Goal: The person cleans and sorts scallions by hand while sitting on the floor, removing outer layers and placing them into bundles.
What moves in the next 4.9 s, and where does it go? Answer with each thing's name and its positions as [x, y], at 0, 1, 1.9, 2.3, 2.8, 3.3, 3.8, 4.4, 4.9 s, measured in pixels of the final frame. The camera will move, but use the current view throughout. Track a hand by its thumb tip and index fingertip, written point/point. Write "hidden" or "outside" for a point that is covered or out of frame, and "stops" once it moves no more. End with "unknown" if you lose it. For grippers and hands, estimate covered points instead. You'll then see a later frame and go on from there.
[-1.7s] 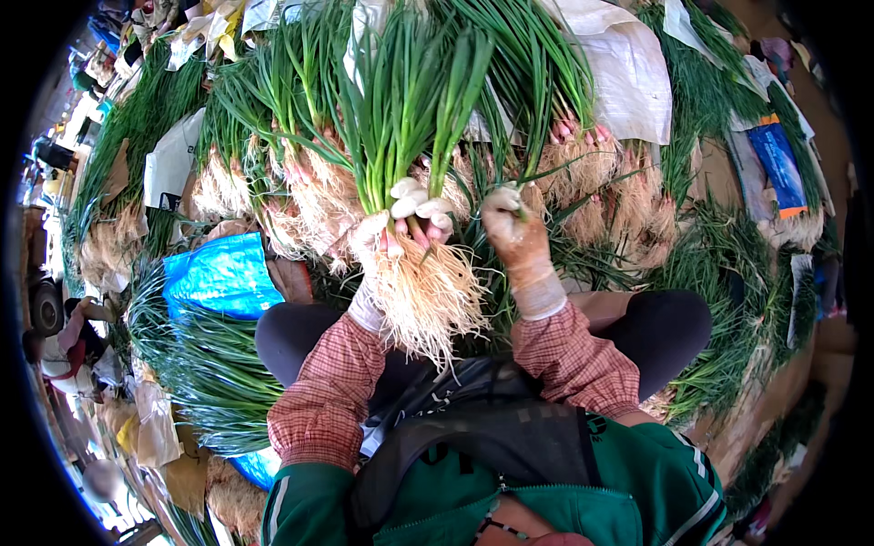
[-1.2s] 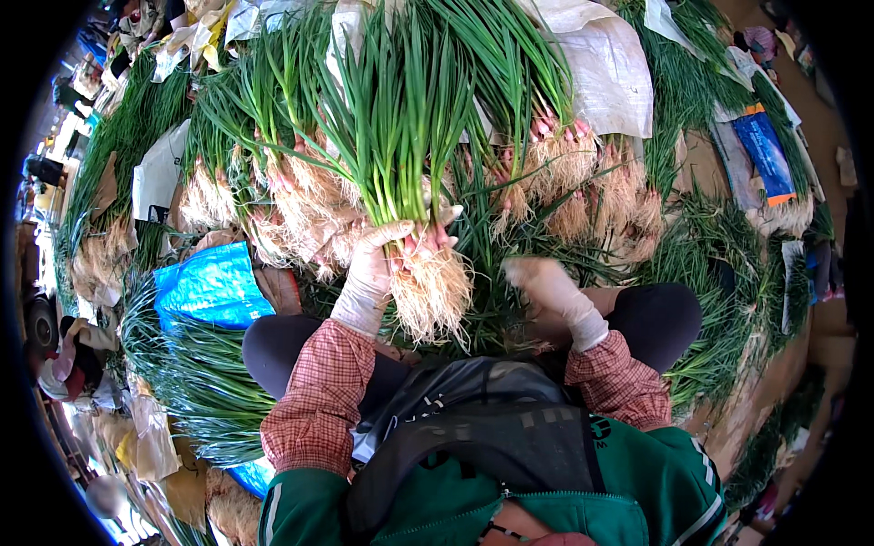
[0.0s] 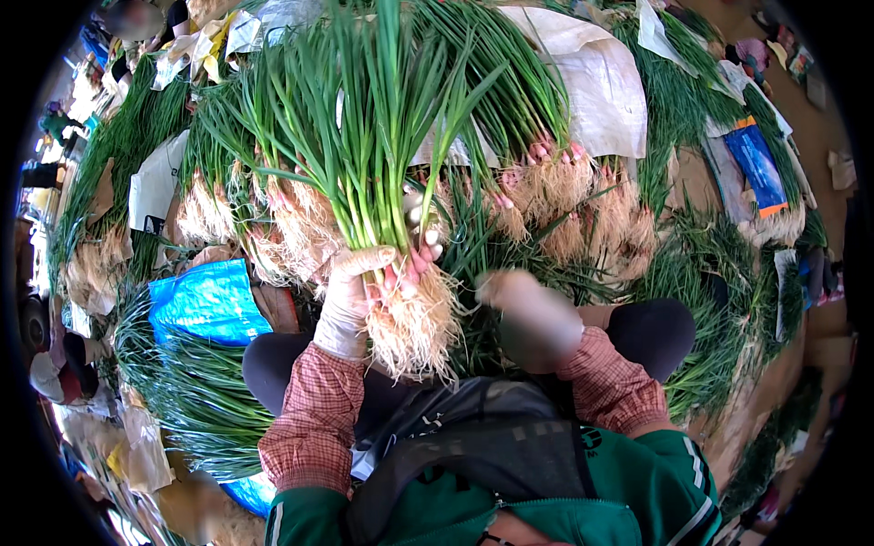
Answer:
large bunch of scallions: [382, 198] [405, 198] [397, 209] [385, 200] [417, 209] [407, 208] [411, 207] [427, 212] [390, 203]
left hand: [392, 251]/[414, 211] [431, 253]/[441, 229] [403, 261]/[423, 245] [393, 245]/[419, 218] [445, 256]/[455, 238] [411, 260]/[435, 233] [415, 256]/[437, 232] [447, 260]/[459, 238] [402, 258]/[424, 225]
right hand: [485, 276]/[487, 267] [447, 209]/[438, 217] [495, 197]/[494, 192] [511, 182]/[509, 185] [470, 215]/[474, 223] [482, 265]/[487, 245] [441, 309]/[433, 300] [473, 234]/[469, 239] [483, 217]/[481, 217]

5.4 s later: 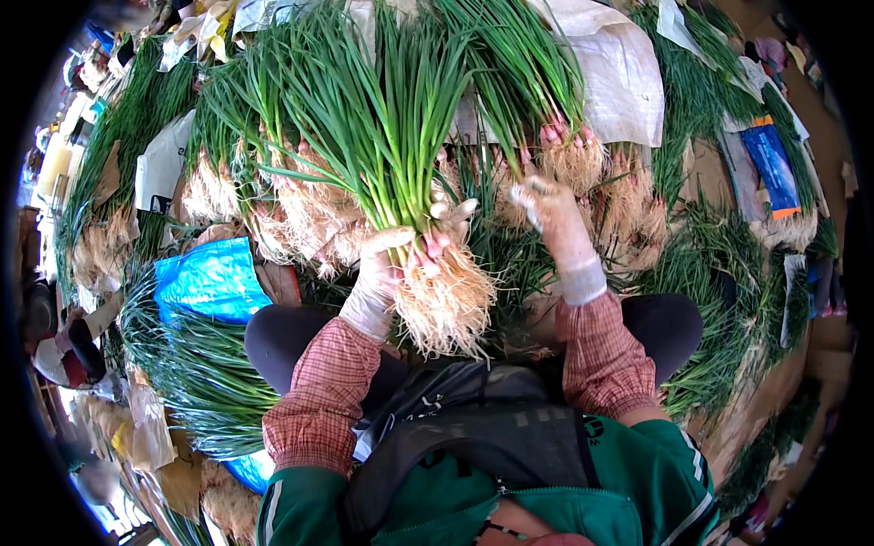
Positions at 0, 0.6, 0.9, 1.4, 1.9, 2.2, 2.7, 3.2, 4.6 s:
large bunch of scallions: [399, 184] [416, 189] [404, 189] [421, 184] [427, 189] [418, 189] [416, 183] [423, 185] [412, 198]
single scallion with pink bulb: [503, 136] [470, 163] hidden hidden hidden hidden hidden hidden hidden
single scallion with pink bulb: hidden hidden hidden [490, 152] [475, 165] hidden hidden hidden hidden
left hand: [409, 230]/[431, 195] [431, 242]/[449, 216] [415, 236]/[448, 202] [423, 234]/[456, 211] [435, 239]/[458, 220] [428, 236]/[454, 214] [412, 243]/[450, 205] [426, 235]/[463, 208] [434, 250]/[463, 234]
right hand: [513, 195]/[507, 191] [467, 205]/[454, 202] [472, 246]/[468, 240] [490, 218]/[484, 219] [479, 199]/[466, 202] [483, 192]/[470, 201] [459, 240]/[456, 239] [510, 193]/[507, 195] [445, 147]/[433, 106]

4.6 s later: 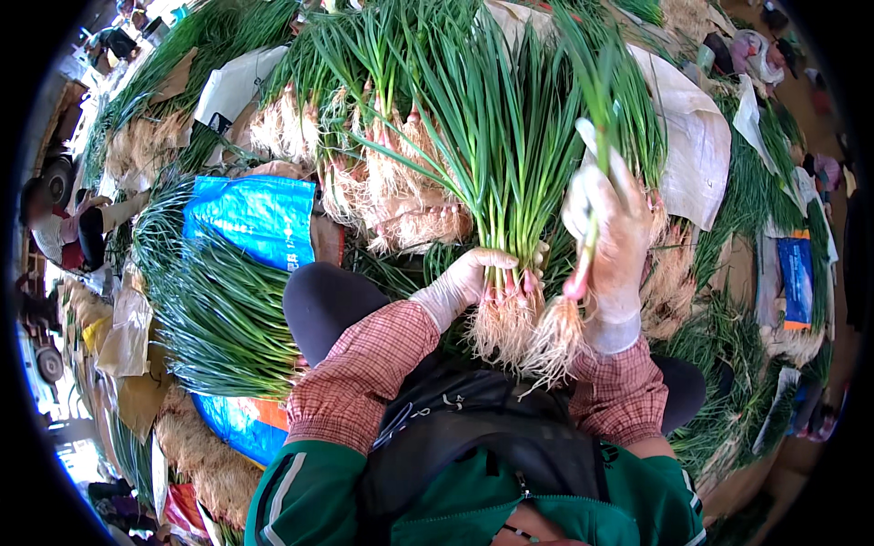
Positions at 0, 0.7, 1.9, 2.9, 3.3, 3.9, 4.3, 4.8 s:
large bunch of scallions: [503, 205] [509, 211] [524, 196] [523, 188] [523, 191] [524, 194] [519, 183] [522, 179]
single scallion with pink bulb: [598, 184] [437, 71] stops
single scallion with pink bulb: hidden hidden hidden [615, 140] [575, 180] [562, 190] hidden hidden
left hand: [511, 258]/[534, 252] [499, 250]/[529, 238] [526, 244]/[545, 222] [503, 227]/[545, 214] [517, 225]/[546, 214] [495, 228]/[530, 219] [478, 210]/[531, 201] [491, 209]/[527, 194]
right hand: [583, 173]/[578, 134] [558, 267]/[558, 279] [562, 205]/[557, 217] [607, 175]/[613, 175] [566, 244]/[569, 243] [578, 207]/[568, 197] [552, 217]/[534, 222] [554, 294]/[552, 288]

